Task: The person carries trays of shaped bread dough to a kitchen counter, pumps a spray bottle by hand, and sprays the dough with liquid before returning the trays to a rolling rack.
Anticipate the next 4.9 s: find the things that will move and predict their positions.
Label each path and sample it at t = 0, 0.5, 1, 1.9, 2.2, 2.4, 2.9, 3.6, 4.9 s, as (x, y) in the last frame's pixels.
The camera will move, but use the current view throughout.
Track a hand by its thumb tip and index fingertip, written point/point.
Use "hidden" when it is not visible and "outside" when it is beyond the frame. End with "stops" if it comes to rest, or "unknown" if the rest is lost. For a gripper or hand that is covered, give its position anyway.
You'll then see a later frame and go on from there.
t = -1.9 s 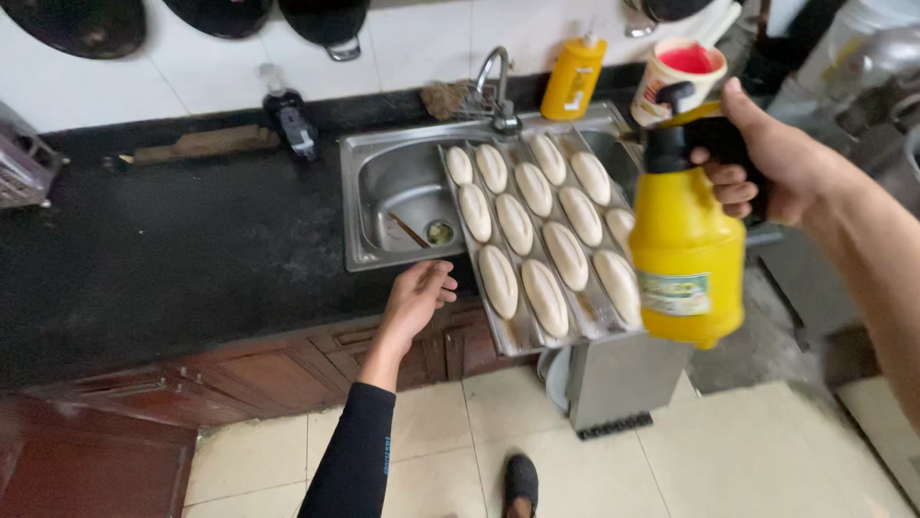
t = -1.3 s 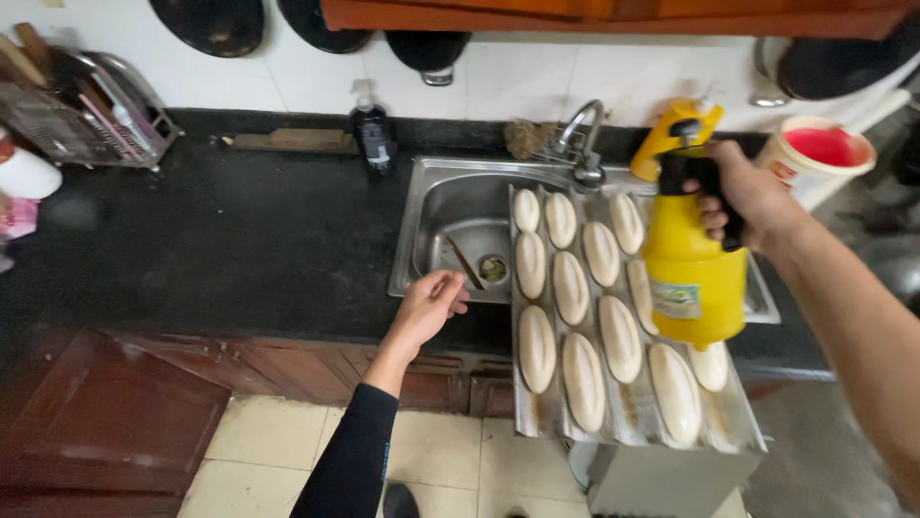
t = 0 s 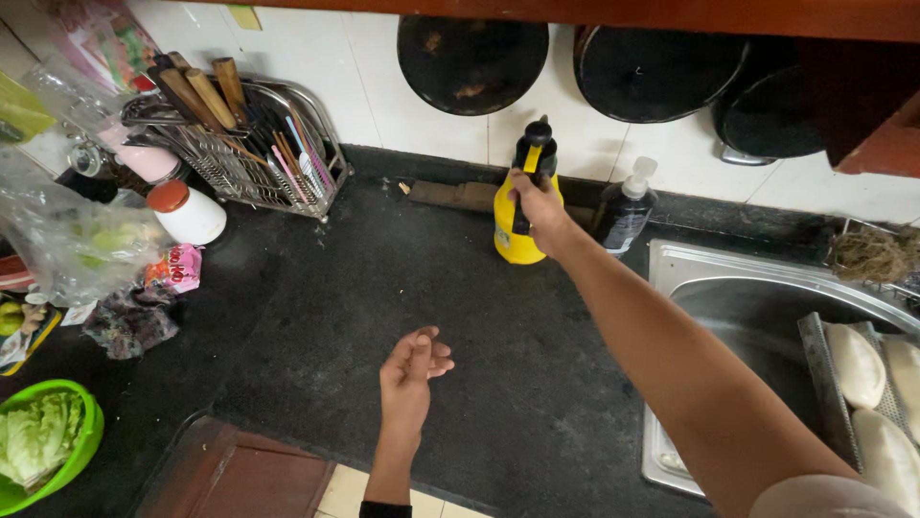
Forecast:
perforated metal tray of scored dough loaves: (874, 403) (874, 403) (874, 403) (815, 492) (833, 513) outside outside hidden hidden
left hand: (423, 339)/(438, 334) (519, 329)/(513, 306) outside outside outside outside outside unknown
right hand: (512, 175)/(513, 179) (539, 223)/(532, 228) outside outside outside outside unknown

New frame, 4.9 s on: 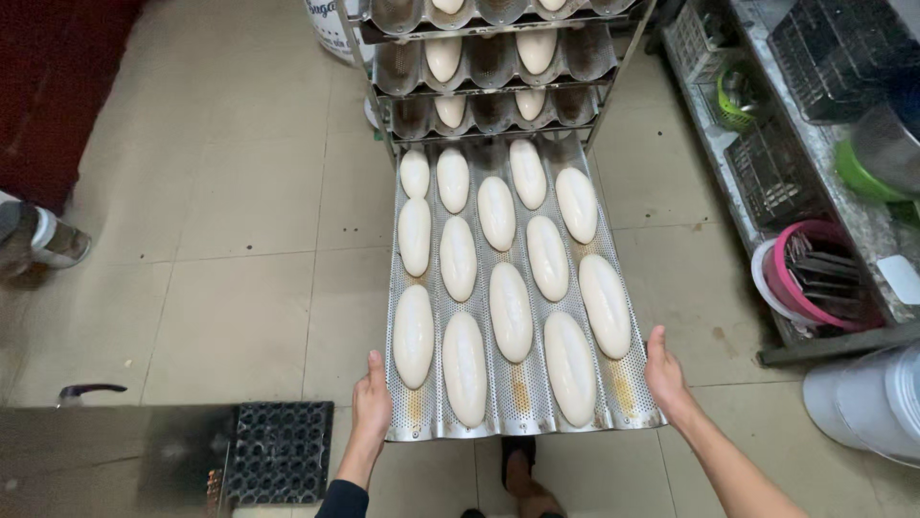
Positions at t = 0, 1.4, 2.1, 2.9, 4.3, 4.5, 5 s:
perforated metal tray of scored dough loaves: (507, 288) (509, 160) (510, 161) (487, 175) (465, 163) (465, 166) (447, 145)
metal rolling rack with dough trays: (496, 65) (496, 65) (496, 65) (496, 65) (537, 109) (542, 117) (529, 107)
left hand: (373, 354)/(397, 384) (414, 184)/(426, 192) (420, 160)/(431, 166) outside/(306, 9) outside outside outside
right hand: (660, 331)/(635, 349) (606, 180)/(591, 185) (607, 158)/(595, 169) outside (731, 122)/(729, 115) (735, 139)/(736, 131) (650, 174)/(663, 167)

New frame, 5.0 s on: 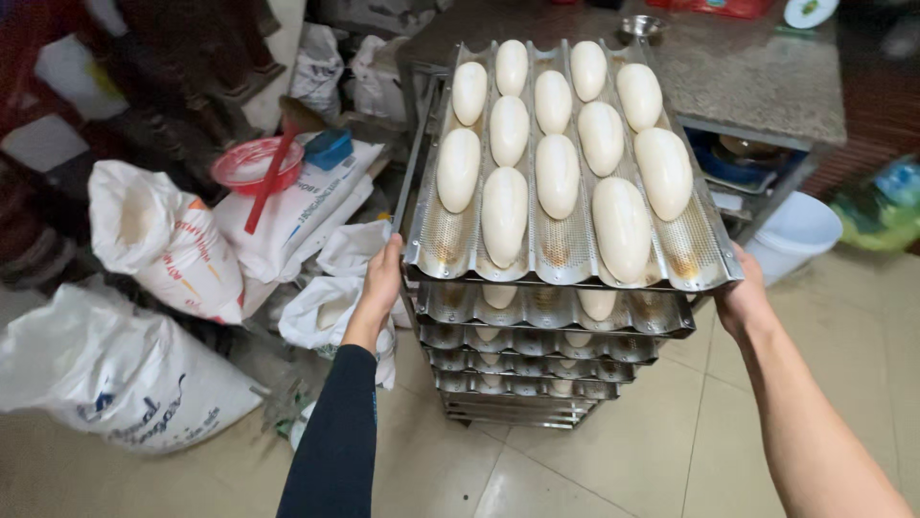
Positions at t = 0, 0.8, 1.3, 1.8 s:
perforated metal tray of scored dough loaves: (525, 387) (487, 412) (466, 434) (437, 420)
metal rolling rack with dough trays: (546, 295) (517, 323) (489, 347) (468, 341)
left hand: (394, 243)/(406, 246) (371, 230)/(393, 243) (345, 246)/(370, 254) (332, 231)/(353, 240)
right hand: (710, 248)/(698, 237) (724, 298)/(696, 289) (701, 339)/(673, 330) (699, 381)/(666, 360)

